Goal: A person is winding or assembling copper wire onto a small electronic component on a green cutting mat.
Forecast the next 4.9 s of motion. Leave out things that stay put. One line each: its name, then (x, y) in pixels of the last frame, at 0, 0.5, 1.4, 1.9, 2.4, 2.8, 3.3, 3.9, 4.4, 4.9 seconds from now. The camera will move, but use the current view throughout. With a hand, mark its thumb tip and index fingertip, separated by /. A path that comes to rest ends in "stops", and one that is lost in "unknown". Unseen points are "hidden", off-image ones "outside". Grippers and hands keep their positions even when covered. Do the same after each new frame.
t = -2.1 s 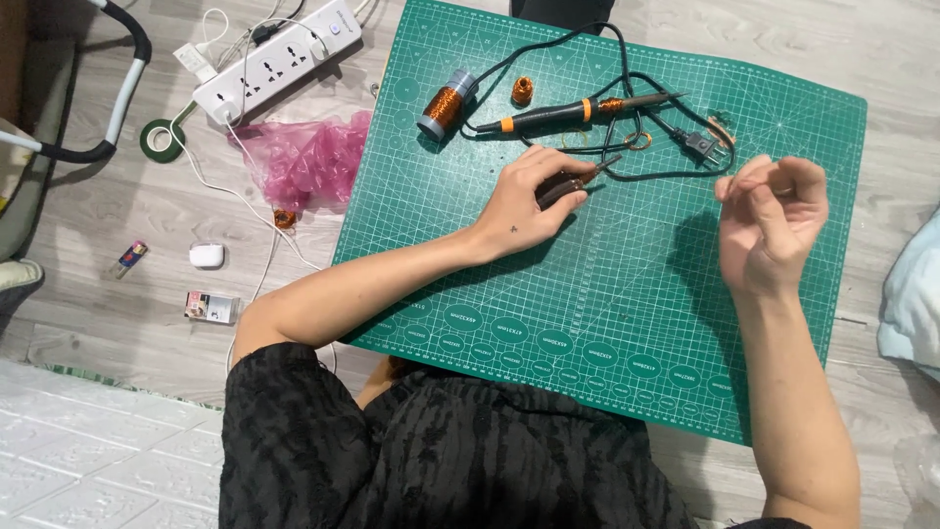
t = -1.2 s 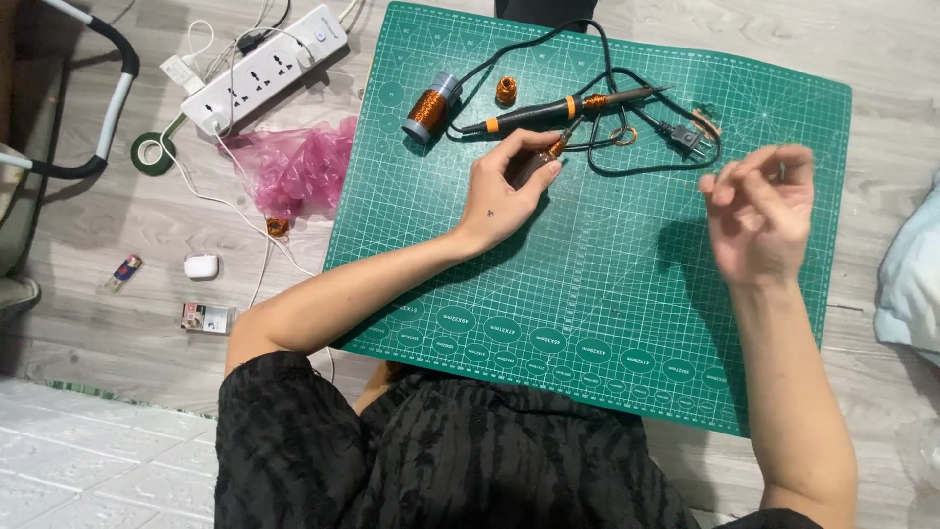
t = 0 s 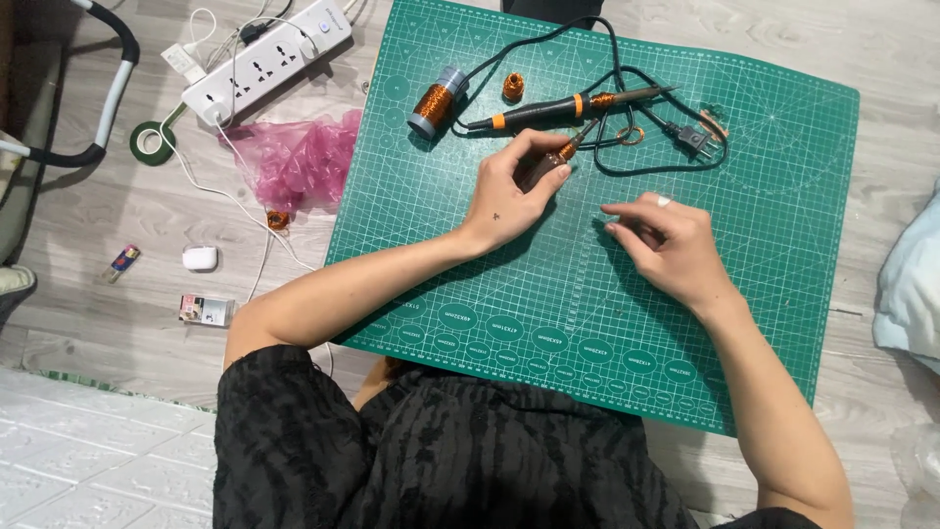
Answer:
brown-handled screwdriver wound with copper wire: (557, 159) (556, 158) (560, 159) (566, 164) (585, 275) (590, 292) (593, 278) (576, 195) (579, 209) (590, 260)
left hand: (566, 168)/(568, 141) (566, 169)/(570, 141) (566, 167)/(573, 135) (564, 164)/(574, 135) (580, 294)/(600, 273) (586, 312)/(600, 253) (598, 292)/(616, 259) (580, 199)/(580, 186) (585, 212)/(586, 192) (601, 270)/(609, 249)
right hand: (613, 224)/(605, 211) (606, 230)/(598, 219) (622, 243)/(589, 225) (630, 236)/(596, 222) (640, 226)/(608, 222) (627, 222)/(603, 202) (636, 215)/(631, 208) (639, 223)/(617, 219) (636, 238)/(607, 237) (622, 232)/(600, 231)

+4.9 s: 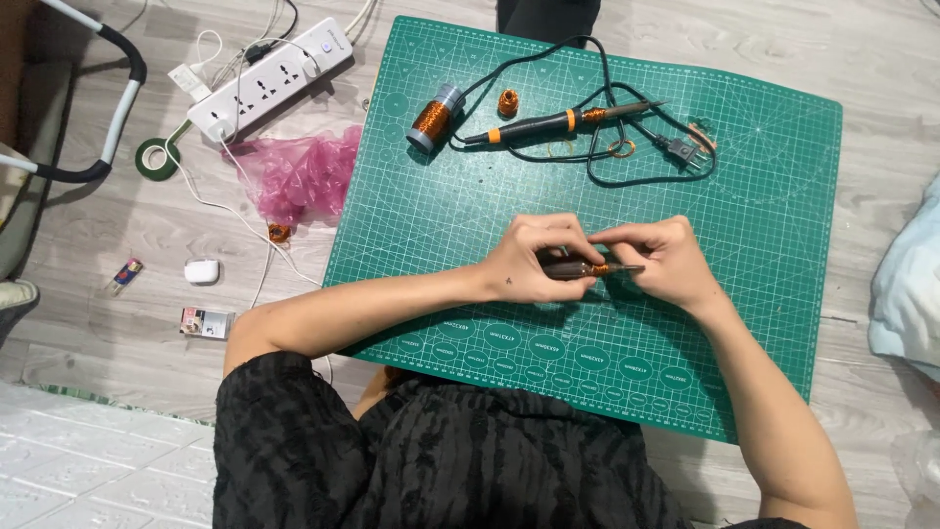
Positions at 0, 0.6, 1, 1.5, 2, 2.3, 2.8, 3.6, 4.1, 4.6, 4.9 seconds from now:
brown-handled screwdriver wound with copper wire: (585, 269) (584, 288) (585, 277) (578, 225) (581, 230) (581, 260) (587, 280) (578, 224) (578, 209) (579, 214) (574, 216)
left hand: (595, 278)/(602, 258) (586, 304)/(604, 253) (589, 288)/(597, 263) (581, 224)/(579, 214) (579, 234)/(582, 213) (593, 276)/(593, 246) (585, 293)/(608, 224) (583, 229)/(585, 212) (576, 208)/(583, 195) (578, 214)/(584, 201) (584, 231)/(583, 198)
right hand: (616, 241)/(594, 240) (605, 245)/(609, 253) (618, 255)/(603, 252) (623, 237)/(598, 238) (617, 238)/(601, 244) (611, 242)/(597, 241) (623, 223)/(613, 233) (630, 223)/(613, 233) (623, 226)/(606, 225) (624, 214)/(611, 220) (618, 222)/(601, 222)

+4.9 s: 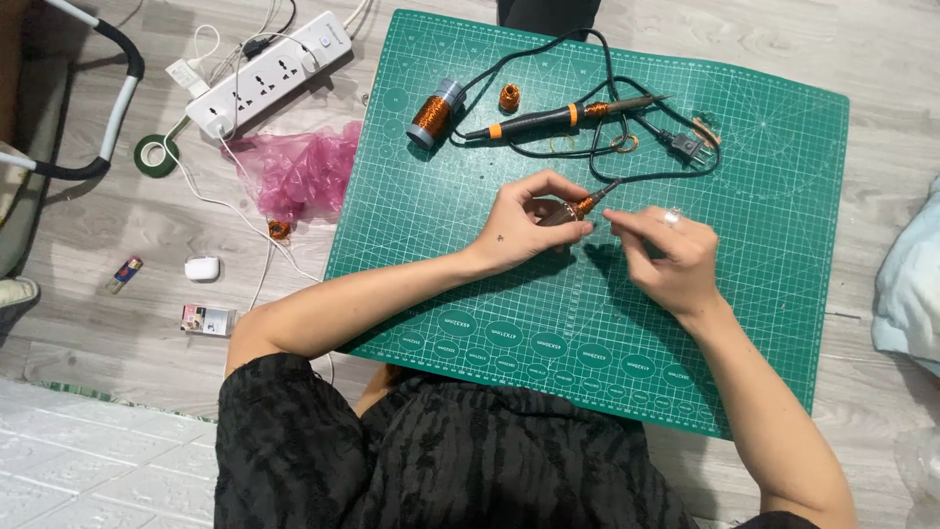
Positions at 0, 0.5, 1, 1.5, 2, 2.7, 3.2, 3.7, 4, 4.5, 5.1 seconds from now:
left hand: (586, 226)/(585, 192) (592, 238)/(595, 200) (591, 246)/(590, 203) (586, 218)/(597, 200) (592, 227)/(594, 202) (583, 218)/(587, 198) (588, 226)/(593, 205) stops
right hand: (620, 216)/(603, 216) (624, 225)/(606, 228) (614, 229)/(600, 233) (612, 227)/(604, 219) (603, 225)/(599, 214) (599, 228)/(596, 225) (591, 244)/(599, 233) (590, 238)/(595, 235) (602, 230)/(598, 229) (599, 239)/(599, 232) (598, 243)/(597, 234)

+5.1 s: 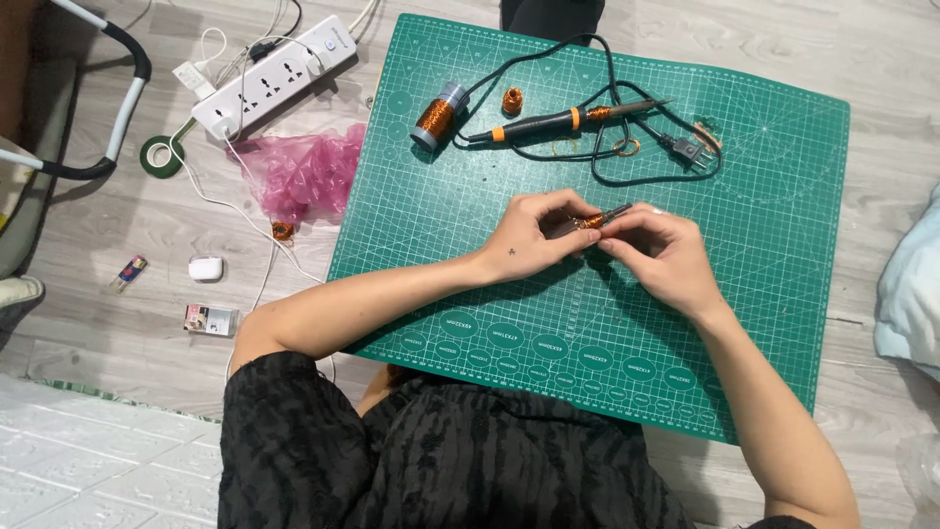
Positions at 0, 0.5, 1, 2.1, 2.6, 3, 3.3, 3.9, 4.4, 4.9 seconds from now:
brown-handled screwdriver wound with copper wire: (583, 223) (581, 221) (583, 224) (586, 230) (587, 240) (584, 243) (584, 243) (585, 235) stops
left hand: (593, 231)/(598, 213) (593, 231)/(596, 214) (592, 233)/(596, 213) (594, 240)/(596, 220) (598, 247)/(601, 230) (595, 251)/(601, 232) (596, 250)/(600, 231) (595, 246)/(599, 229) stops
right hand: (601, 246)/(600, 236) (605, 245)/(604, 239) (612, 231)/(614, 224) (615, 226)/(614, 219) (618, 229)/(616, 229) (602, 242)/(604, 241) (614, 237)/(609, 240) (624, 230)/(613, 230) (619, 224)/(622, 210) (616, 213)/(627, 220)

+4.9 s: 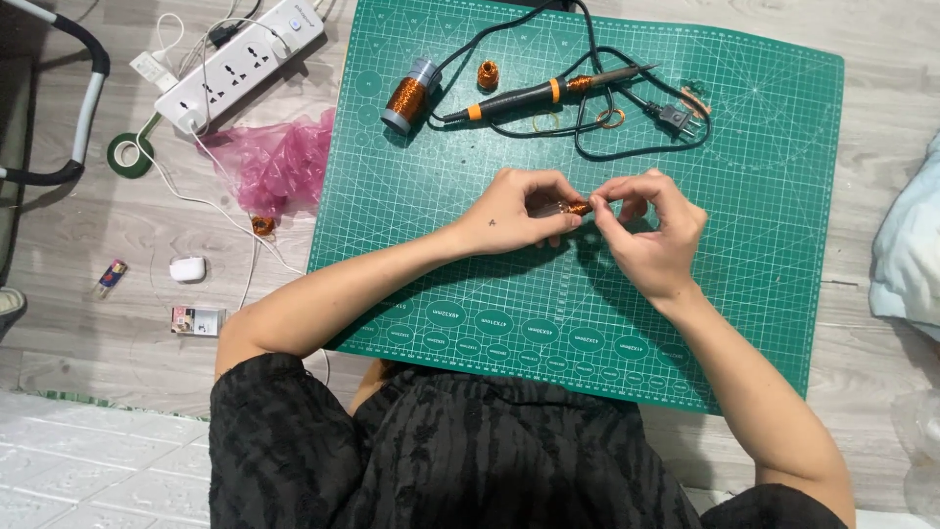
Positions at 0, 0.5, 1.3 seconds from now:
right hand: (598, 191)/(609, 198) (594, 186)/(601, 208) (592, 226)/(593, 197)

